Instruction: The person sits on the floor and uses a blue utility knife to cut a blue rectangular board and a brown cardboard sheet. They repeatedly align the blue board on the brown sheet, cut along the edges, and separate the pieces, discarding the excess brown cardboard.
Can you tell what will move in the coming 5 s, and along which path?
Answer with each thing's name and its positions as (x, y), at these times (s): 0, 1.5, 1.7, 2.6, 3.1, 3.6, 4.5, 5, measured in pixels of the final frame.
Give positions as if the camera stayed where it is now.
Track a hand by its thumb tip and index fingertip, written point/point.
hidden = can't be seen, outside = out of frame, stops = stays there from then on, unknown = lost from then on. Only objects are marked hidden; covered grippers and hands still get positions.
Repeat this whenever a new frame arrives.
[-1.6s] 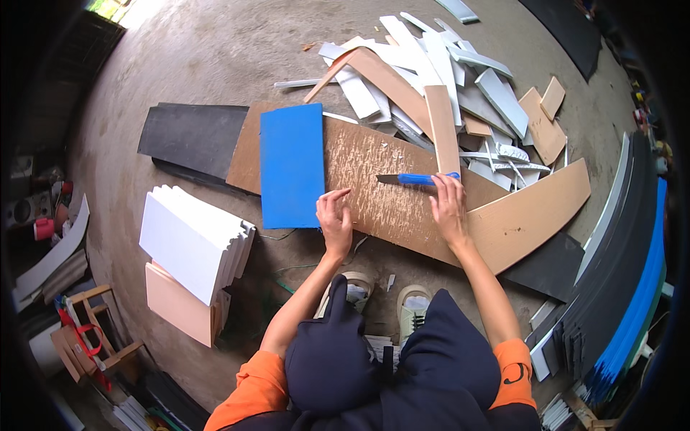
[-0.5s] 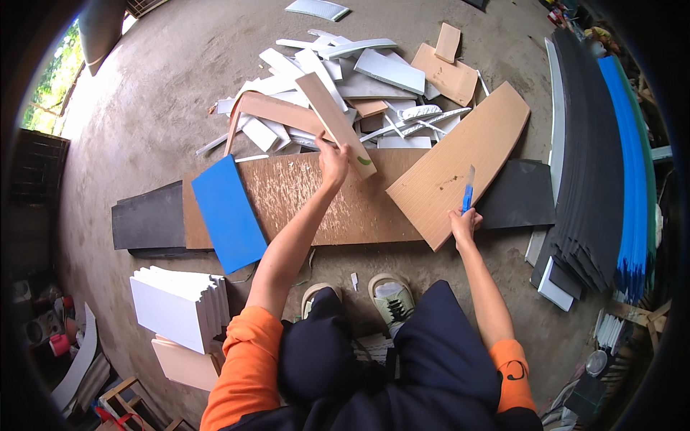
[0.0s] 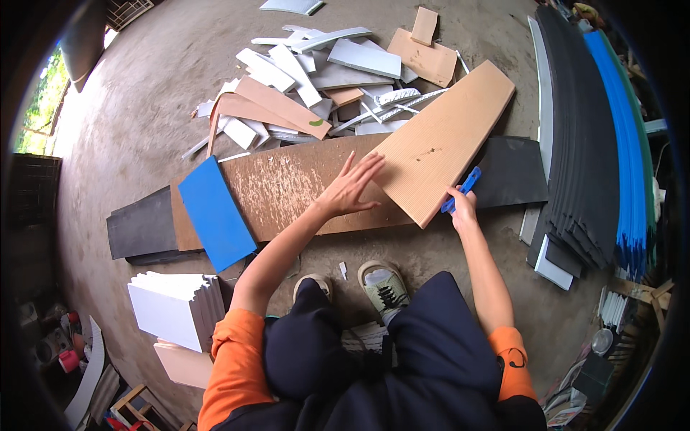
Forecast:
blue rectangular board: (217, 213) (217, 213) (217, 209) (219, 153) (253, 145) (274, 179) (295, 179) (296, 181)
blue utility knife: (464, 187) (382, 146) (338, 158) (381, 135) (382, 144) stops
large tan sheet: (440, 145) (353, 162) (347, 159) (353, 159) stops
left hand: (377, 196)/(383, 156) (240, 200)/(231, 199) (229, 226)/(208, 231) (202, 218)/(201, 215) (273, 200)/(256, 191) (228, 207)/(217, 198) (254, 217)/(242, 202) (254, 220)/(244, 205)
right hand: (448, 184)/(455, 185) (381, 162)/(389, 148) (348, 176)/(347, 157) (386, 150)/(390, 133) (294, 179)/(291, 173) (332, 153)/(336, 141) (351, 159)/(353, 136) (351, 161)/(352, 138)

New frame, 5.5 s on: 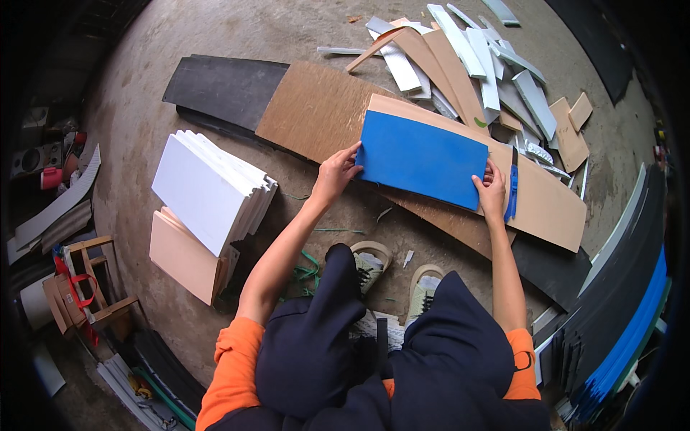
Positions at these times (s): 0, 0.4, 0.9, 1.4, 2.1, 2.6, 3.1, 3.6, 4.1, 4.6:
left hand: (362, 173)/(360, 143) (353, 182)/(361, 152) (350, 181)/(360, 151) (350, 181)/(360, 151) (351, 184)/(358, 156) (448, 209)/(463, 164) unknown

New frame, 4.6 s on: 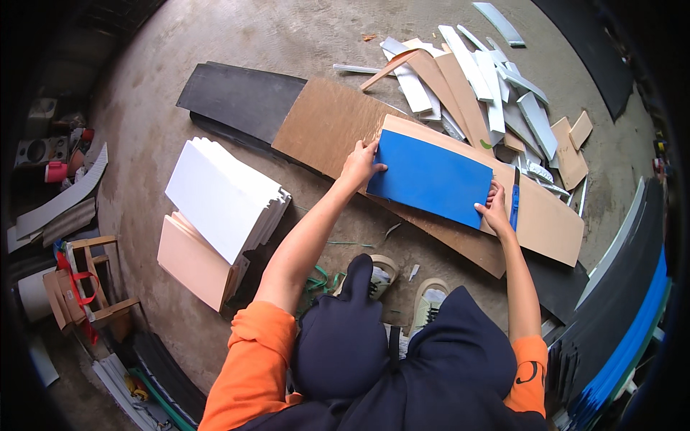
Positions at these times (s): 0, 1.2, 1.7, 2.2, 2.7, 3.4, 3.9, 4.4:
blue utility knife: (515, 200) (515, 200) (513, 199) (525, 203) (498, 201) (488, 193) (472, 237) (501, 195)
left hand: (384, 169)/(377, 141) (441, 203)/(449, 174) (472, 207)/(480, 176) (475, 202)/(482, 175) stops
right hand: (475, 205)/(490, 181) (517, 214)/(529, 204) (504, 212)/(517, 202) (522, 199)/(508, 215) (490, 206)/(493, 203) (483, 189)/(486, 191) (468, 245)/(469, 244) (491, 200)/(495, 203)

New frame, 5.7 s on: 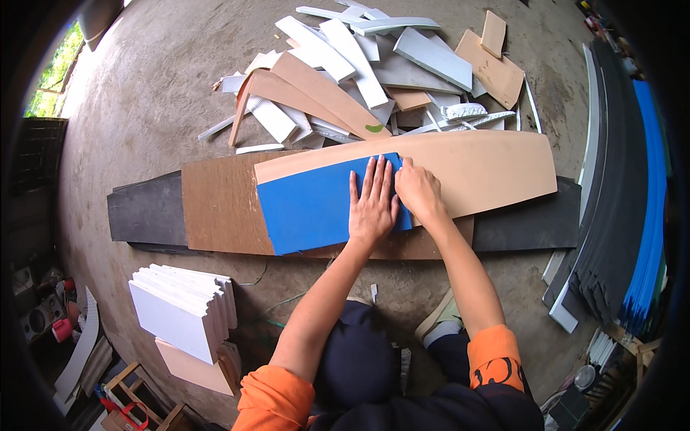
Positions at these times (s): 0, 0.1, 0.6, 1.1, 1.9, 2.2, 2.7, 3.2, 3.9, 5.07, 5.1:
blue rectangular board: (333, 203) (333, 203) (333, 203) (333, 203) (337, 192) (336, 181) (337, 180) (339, 179) (334, 181) (339, 177) (339, 177)
blue utility knife: (403, 167) (404, 167) (416, 217) (418, 242) (420, 198) (419, 198) (419, 196) (419, 194) (415, 199) (400, 151) (399, 150)
right hand: (402, 170)/(409, 170) (402, 170)/(410, 169) (409, 204)/(414, 200) (418, 245)/(422, 243) (416, 202)/(424, 196) (415, 202)/(424, 195) (415, 197)/(424, 195) (414, 196)/(422, 196) (404, 203)/(408, 200) (402, 156)/(408, 153) (401, 156)/(407, 152)

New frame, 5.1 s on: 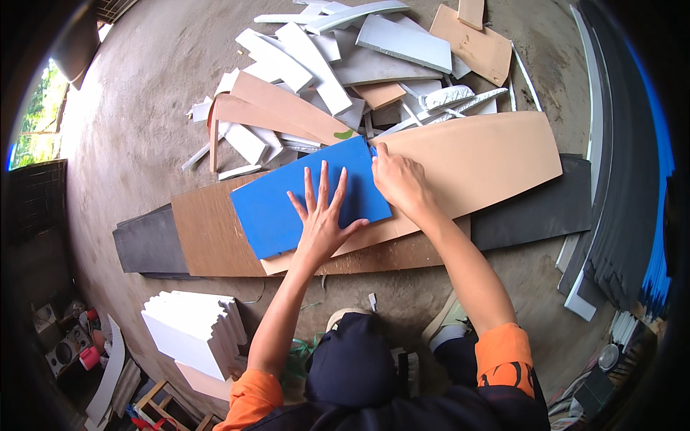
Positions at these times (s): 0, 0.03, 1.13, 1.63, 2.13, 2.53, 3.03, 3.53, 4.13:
blue utility knife: (376, 155) (375, 154) (406, 247) (382, 154) (381, 145) (400, 238) (413, 189) (388, 154) (408, 249)
left hand: (365, 221)/(343, 173) (367, 221)/(344, 173) (368, 248)/(376, 201) (372, 242)/(366, 191) (371, 243)/(365, 189) (370, 240)/(365, 187) stops
right hand: (379, 161)/(387, 155) (377, 161)/(385, 154) (402, 245)/(410, 241) (384, 161)/(392, 158) (382, 161)/(385, 160) (403, 245)/(407, 240) (409, 196)/(415, 190) (382, 149)/(389, 144) (408, 255)/(415, 249)

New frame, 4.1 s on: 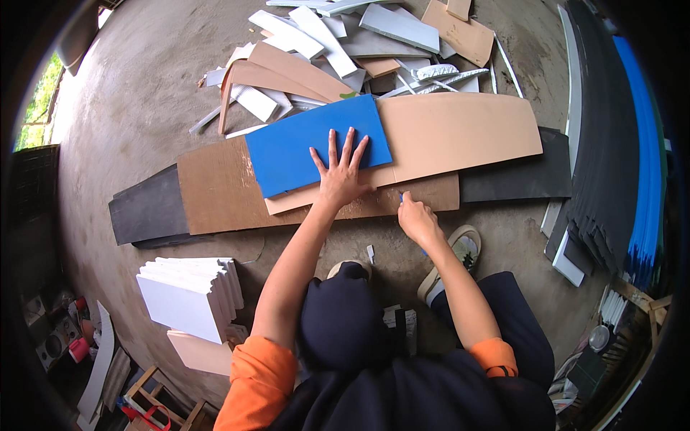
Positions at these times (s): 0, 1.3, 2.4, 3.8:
blue utility knife: (403, 200) (420, 148) (444, 150) (423, 193)
left hand: (370, 190)/(366, 138) (338, 150)/(322, 121) (392, 152)/(395, 123) (397, 174)/(400, 165)
right hand: (403, 204)/(409, 201) (417, 147)/(421, 145) (446, 140)/(446, 129) (421, 207)/(431, 206)

